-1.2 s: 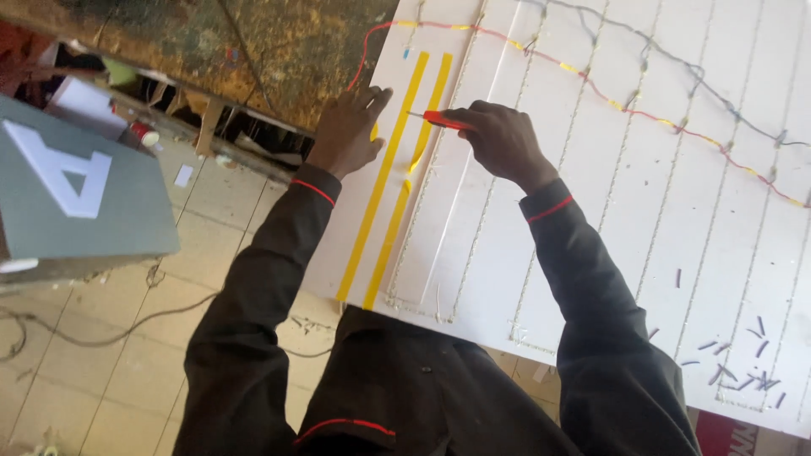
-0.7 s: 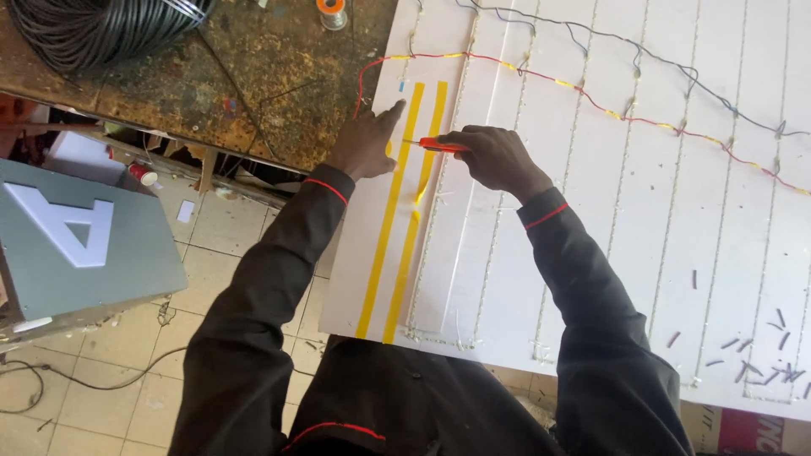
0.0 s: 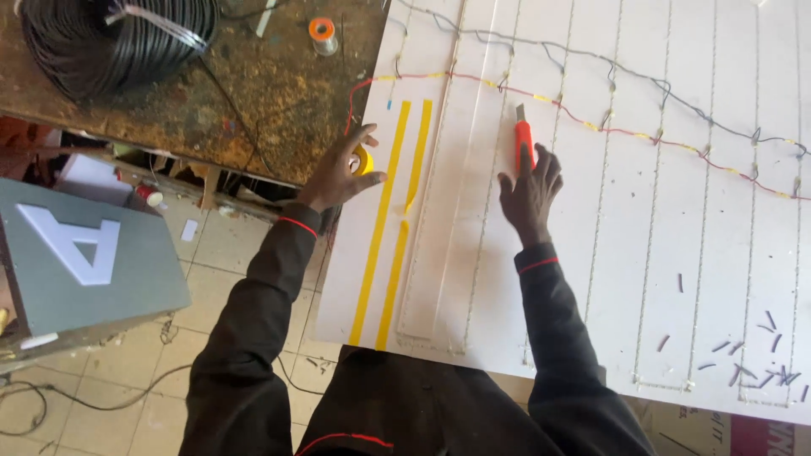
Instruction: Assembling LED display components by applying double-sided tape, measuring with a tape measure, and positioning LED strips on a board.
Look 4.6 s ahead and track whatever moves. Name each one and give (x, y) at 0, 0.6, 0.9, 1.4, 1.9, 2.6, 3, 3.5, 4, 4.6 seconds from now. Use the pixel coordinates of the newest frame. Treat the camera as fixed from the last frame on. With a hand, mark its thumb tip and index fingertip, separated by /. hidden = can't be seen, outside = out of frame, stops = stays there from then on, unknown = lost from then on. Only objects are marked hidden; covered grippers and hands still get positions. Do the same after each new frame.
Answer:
yellow tape roll: (360, 161) (338, 146) (323, 143) stops
short piece of yellow tape: (413, 187) (413, 187) (413, 187) (410, 201) (409, 200) (414, 158) (441, 159) (509, 185) (516, 195) (502, 209)
left hand: (386, 177)/(374, 127) (360, 162)/(349, 141) (403, 135)/(410, 119) (408, 201)/(417, 206) (409, 209)/(408, 209) (421, 155)/(421, 153) (439, 149)/(438, 146) (501, 198)/(501, 170) (509, 199)/(503, 173) (490, 217)/(502, 185)
right hand: (499, 178)/(521, 145) (403, 204)/(404, 190) (431, 197)/(429, 190) (448, 195)/(443, 189) (445, 197)/(441, 192) (435, 169)/(425, 148) (432, 169)/(431, 157) (508, 200)/(498, 195) (533, 210)/(523, 198) (509, 216)/(491, 217)

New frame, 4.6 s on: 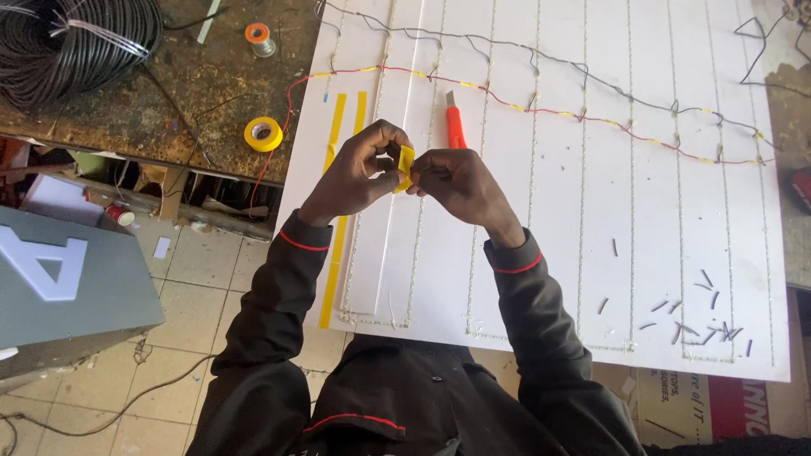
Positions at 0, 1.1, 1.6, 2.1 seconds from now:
short piece of yellow tape: (405, 167) (388, 191) (377, 197) (355, 205)
left hand: (404, 180)/(410, 148) (391, 200)/(399, 172) (385, 195)/(387, 176) (371, 212)/(366, 205)
right hand: (420, 178)/(404, 180) (403, 196)/(392, 202) (394, 197)/(387, 202) (380, 197)/(378, 206)

